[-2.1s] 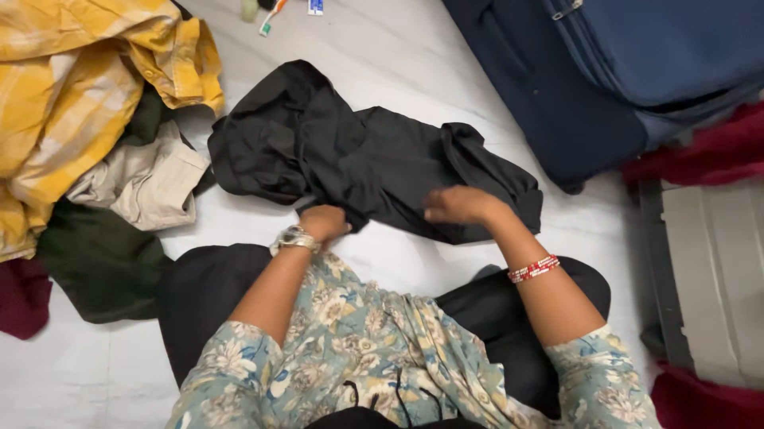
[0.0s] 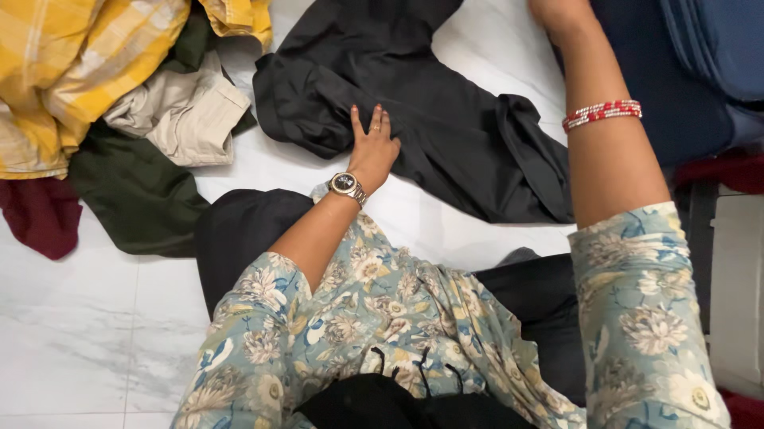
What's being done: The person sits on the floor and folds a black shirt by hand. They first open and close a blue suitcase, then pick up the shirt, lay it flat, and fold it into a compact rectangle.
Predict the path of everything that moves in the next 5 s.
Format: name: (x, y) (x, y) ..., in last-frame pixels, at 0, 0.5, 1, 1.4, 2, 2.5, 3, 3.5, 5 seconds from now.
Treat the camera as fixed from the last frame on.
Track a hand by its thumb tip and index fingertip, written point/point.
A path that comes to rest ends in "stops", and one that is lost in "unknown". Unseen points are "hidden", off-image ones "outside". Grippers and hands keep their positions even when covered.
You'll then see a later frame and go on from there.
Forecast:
black shirt: (412, 107) (403, 113) (406, 111) (412, 114) (406, 97) (416, 85) (410, 121) (418, 110) (407, 129)
left hand: (383, 151)/(386, 145) (349, 121)/(362, 99) (298, 144)/(239, 93) (230, 76)/(178, 32) (296, 142)/(278, 118) (210, 63)/(199, 52) (192, 78)/(187, 71) (309, 95)/(292, 108) (251, 149)/(235, 149)

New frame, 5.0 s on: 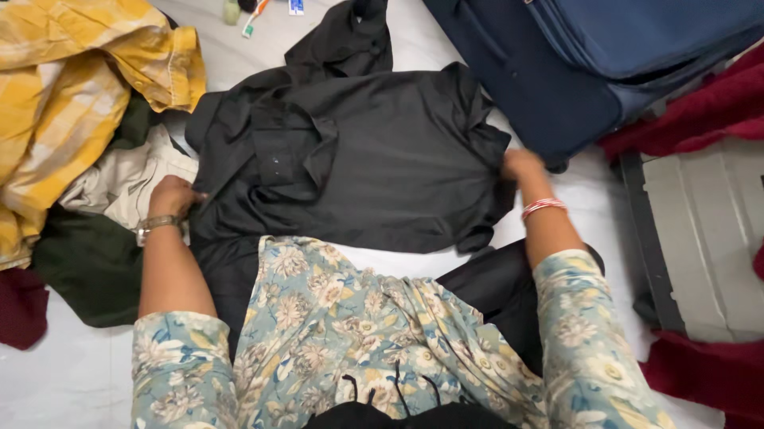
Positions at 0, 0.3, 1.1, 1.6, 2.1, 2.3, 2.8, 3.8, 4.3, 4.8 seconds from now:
black shirt: (352, 149) (358, 154) (368, 150) (350, 122) (338, 105) (333, 104) (343, 108) (343, 123) (335, 140) (341, 125)
left hand: (208, 198)/(193, 202) (209, 208)/(187, 206) (280, 68)/(255, 46) (208, 27)/(194, 28) (231, 99)/(227, 85) (227, 156)/(220, 156) (217, 198)/(193, 186) (198, 191)/(177, 194) (234, 167)/(217, 162) (236, 137)/(212, 109)
right hand: (505, 175)/(511, 170) (520, 176)/(534, 162) (443, 43)/(445, 32) (449, 16)/(456, 14) (414, 107)/(408, 88) (445, 175)/(445, 160) (496, 190)/(518, 191) (500, 176)/(508, 168) (487, 153)/(495, 137) (432, 97)/(437, 77)

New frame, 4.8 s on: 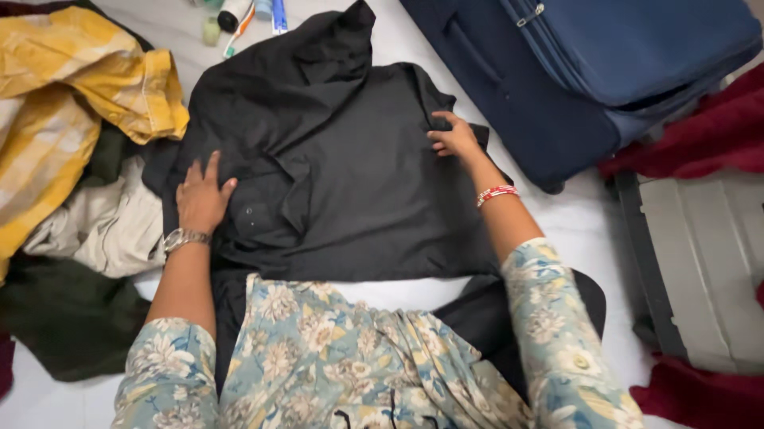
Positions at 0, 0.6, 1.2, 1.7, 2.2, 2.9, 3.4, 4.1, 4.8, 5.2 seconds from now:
black shirt: (340, 167) (334, 158) (343, 146) (340, 147) (325, 161) (325, 167) (325, 166) (305, 155) (326, 161) (328, 161)
left hand: (234, 182)/(212, 155) (238, 162)/(205, 132) (224, 83)/(207, 59) (214, 86)/(199, 63) (237, 183)/(211, 180) (220, 230)/(223, 223) (214, 226)/(220, 219) (234, 204)/(214, 170) (218, 224)/(201, 226) (186, 191)/(181, 201)
right hand: (430, 138)/(435, 118) (437, 112)/(447, 85) (439, 92)/(446, 68) (442, 82)/(450, 56) (387, 179)/(382, 153) (427, 239)/(424, 230) (285, 217)/(289, 200) (230, 96)/(219, 63) (460, 271)/(447, 268) (454, 252)/(447, 248)

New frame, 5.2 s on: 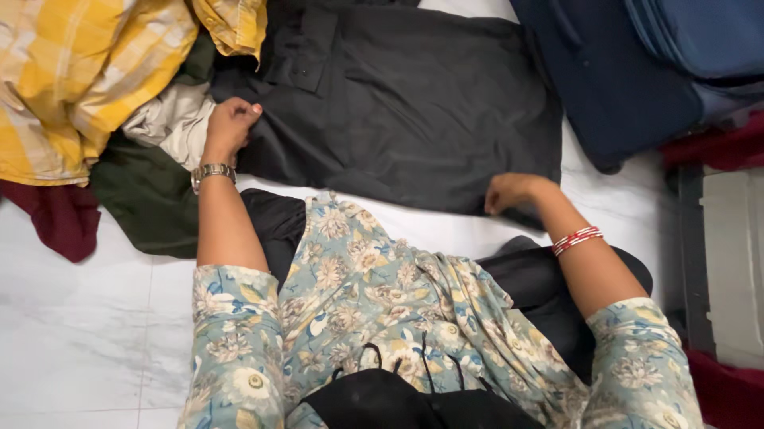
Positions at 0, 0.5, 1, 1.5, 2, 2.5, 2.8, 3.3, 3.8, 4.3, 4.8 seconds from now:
black shirt: (394, 101) (398, 92) (398, 91) (399, 91) (399, 87) (396, 83) (400, 85) (403, 95) (399, 97) stops
left hand: (260, 107)/(254, 117) (263, 95)/(262, 102) (280, 88)/(277, 84) (257, 142)/(243, 134) (260, 108)/(247, 104) (257, 155)/(240, 134) (245, 142)/(230, 122) (258, 150)/(245, 135) (256, 136)/(242, 124) (257, 149)/(245, 132) (351, 153)/(333, 143)
right hand: (496, 213)/(489, 209) (509, 164)/(503, 153) (530, 168)/(536, 150) (551, 166)/(565, 163) (566, 146)/(578, 142) (549, 172)/(573, 162) (561, 177)/(580, 171) (568, 176)/(584, 168) (555, 160)/(561, 149) (551, 140)/(564, 128) (405, 179)/(397, 157)

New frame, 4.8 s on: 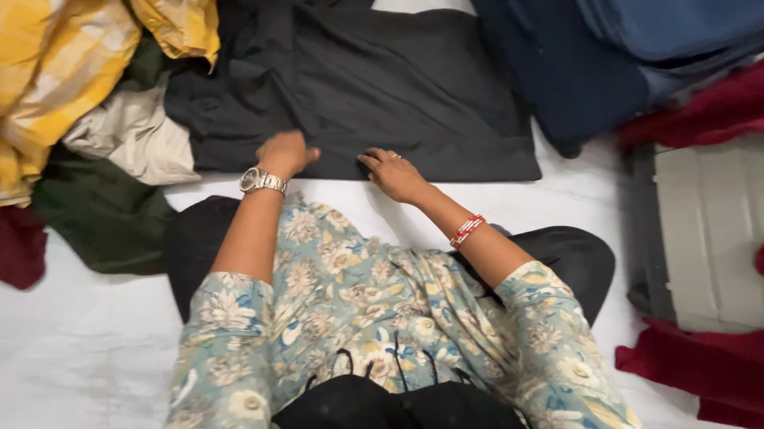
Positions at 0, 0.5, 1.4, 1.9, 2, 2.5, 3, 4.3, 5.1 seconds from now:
left hand: (315, 153)/(295, 143) (265, 118)/(248, 109) (227, 92)/(215, 80) (282, 142)/(278, 145) (280, 139)/(277, 142) (279, 138)/(275, 142) (279, 134)/(275, 145) (297, 131)/(300, 135) (231, 115)/(215, 108)
right hand: (373, 176)/(363, 155) (477, 153)/(481, 137) (481, 123)/(482, 109) (457, 146)/(462, 126) (503, 150)/(504, 130) (401, 155)/(406, 146) (480, 118)/(485, 123) outside (319, 94)/(326, 77)

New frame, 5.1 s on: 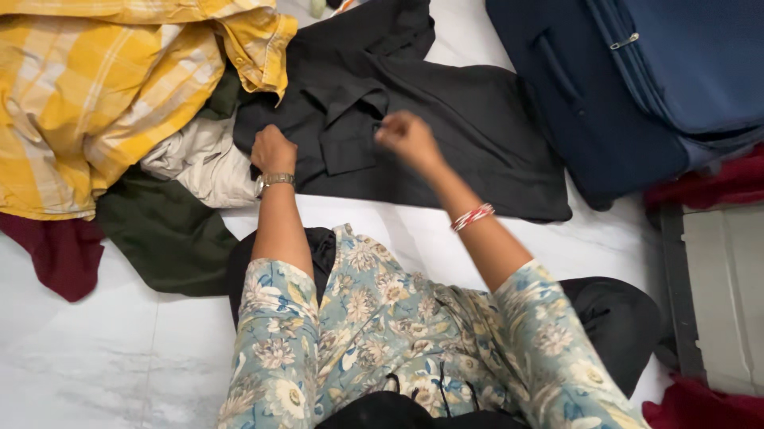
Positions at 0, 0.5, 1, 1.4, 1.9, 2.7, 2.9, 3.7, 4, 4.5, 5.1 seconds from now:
left hand: (293, 146)/(280, 139) (284, 152)/(277, 143) (269, 148)/(269, 152) (270, 152)/(267, 156) (267, 145)/(268, 151) (270, 166)/(268, 163) (272, 172)/(268, 167) (273, 170)/(270, 158) (264, 173)/(261, 168) (258, 171)/(255, 164) (275, 189)/(256, 199)
right hand: (379, 136)/(386, 122) (335, 178)/(346, 140) (348, 150)/(355, 145) (508, 130)/(505, 132) (538, 178)/(538, 181) (543, 179)/(559, 170) (531, 191)/(550, 176) (527, 197)/(557, 182) (529, 199)/(556, 182) (532, 202)/(565, 185) (548, 207)/(566, 211)

